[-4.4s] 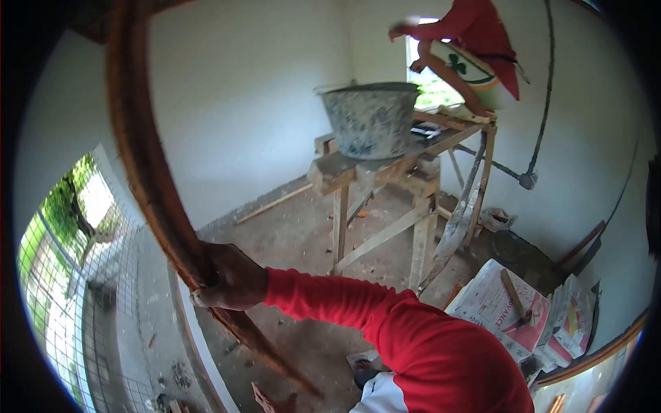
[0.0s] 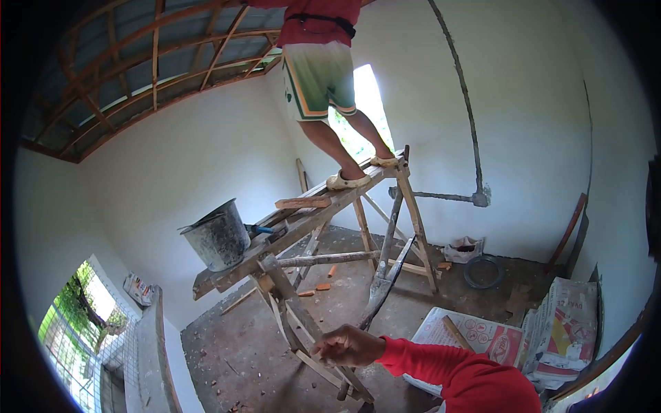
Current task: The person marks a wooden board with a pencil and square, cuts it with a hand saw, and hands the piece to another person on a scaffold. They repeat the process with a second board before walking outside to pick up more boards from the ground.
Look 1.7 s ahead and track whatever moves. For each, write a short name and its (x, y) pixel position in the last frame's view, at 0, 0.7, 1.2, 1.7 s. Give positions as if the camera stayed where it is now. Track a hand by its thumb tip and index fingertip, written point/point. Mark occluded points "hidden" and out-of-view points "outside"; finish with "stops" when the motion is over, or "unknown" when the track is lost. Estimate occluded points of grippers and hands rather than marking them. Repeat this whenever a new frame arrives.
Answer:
left hand: outside/(272, 411) (327, 412)/(311, 392) (382, 388)/(351, 359) (398, 383)/(352, 346)
right hand: (323, 365)/(310, 357) (338, 375)/(328, 372) (400, 317)/(396, 318) (407, 320)/(405, 323)

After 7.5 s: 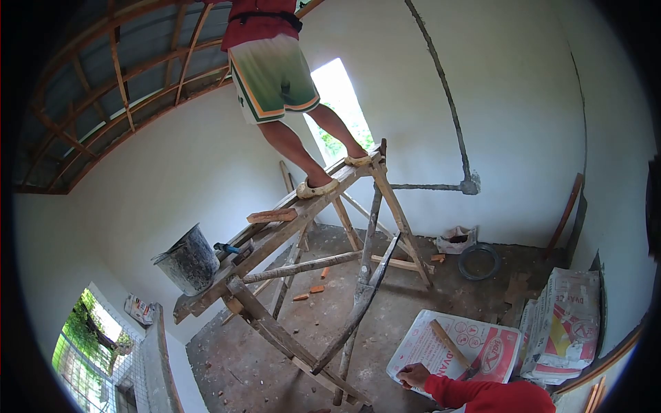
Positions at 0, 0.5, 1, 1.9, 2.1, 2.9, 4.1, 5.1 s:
long reddish wooden board: hidden hidden hidden hidden hidden (77, 131) (120, 207) hidden
left hand: outside/(327, 412) outside/(329, 411) outside/(327, 409) outside outside (185, 385)/(182, 385) (105, 293)/(81, 262) unknown
right hand: (397, 375)/(398, 379) (401, 376)/(401, 378) (404, 377)/(405, 379) (302, 314)/(306, 314) (295, 262)/(296, 261) (278, 212)/(285, 197) (226, 250)/(219, 243) unknown

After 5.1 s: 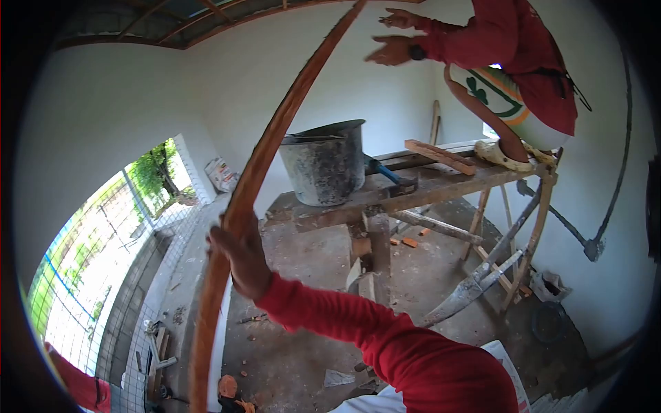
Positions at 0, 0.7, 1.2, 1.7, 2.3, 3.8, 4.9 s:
long reddish wooden board: hidden (171, 261) (134, 254) (145, 242) (173, 215) (185, 206) (187, 207)

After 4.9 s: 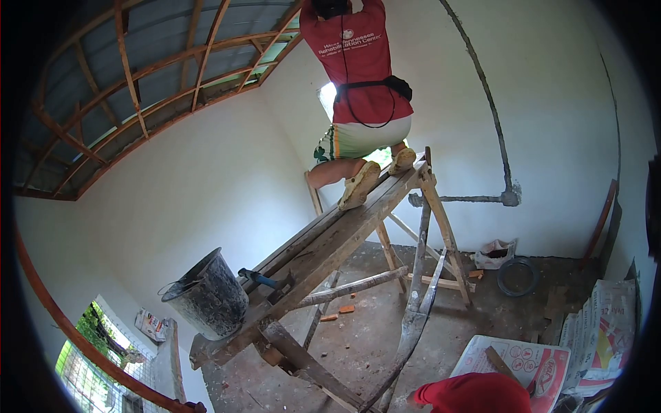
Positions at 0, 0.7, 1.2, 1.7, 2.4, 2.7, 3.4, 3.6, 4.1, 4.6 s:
long reddish wooden board: (119, 376) outside hidden hidden hidden hidden hidden hidden hidden hidden
left hand: (197, 403)/(172, 398) outside unknown
right hand: (414, 406)/(411, 399) outside outside unknown

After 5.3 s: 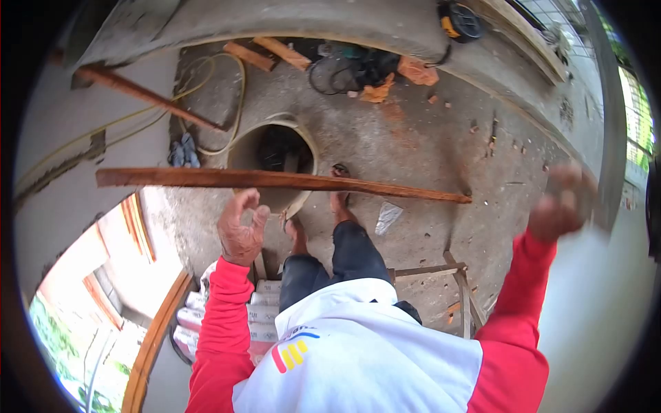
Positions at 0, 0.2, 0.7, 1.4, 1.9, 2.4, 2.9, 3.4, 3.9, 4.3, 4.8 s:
metal try square: (609, 160) (391, 242) (316, 235) (298, 172) (291, 168) stops
yellow pencil: hidden hidden hidden (213, 275) (271, 197) (266, 181) (273, 170) (279, 164) (280, 168) (282, 168) (285, 167)
left hand: (264, 213)/(254, 196) (264, 265)/(238, 225) (186, 378)/(184, 344) (205, 269)/(205, 256) (285, 217)/(275, 193) (272, 180)/(273, 172) (277, 169)/(276, 167) (283, 157)/(277, 161) (281, 159)/(276, 162) (286, 158)/(282, 164) (288, 159)/(285, 166)
right hand: (555, 178)/(558, 167) (430, 266)/(438, 249) (331, 243)/(331, 233) (310, 187)/(303, 179) (308, 185)/(298, 174) stops

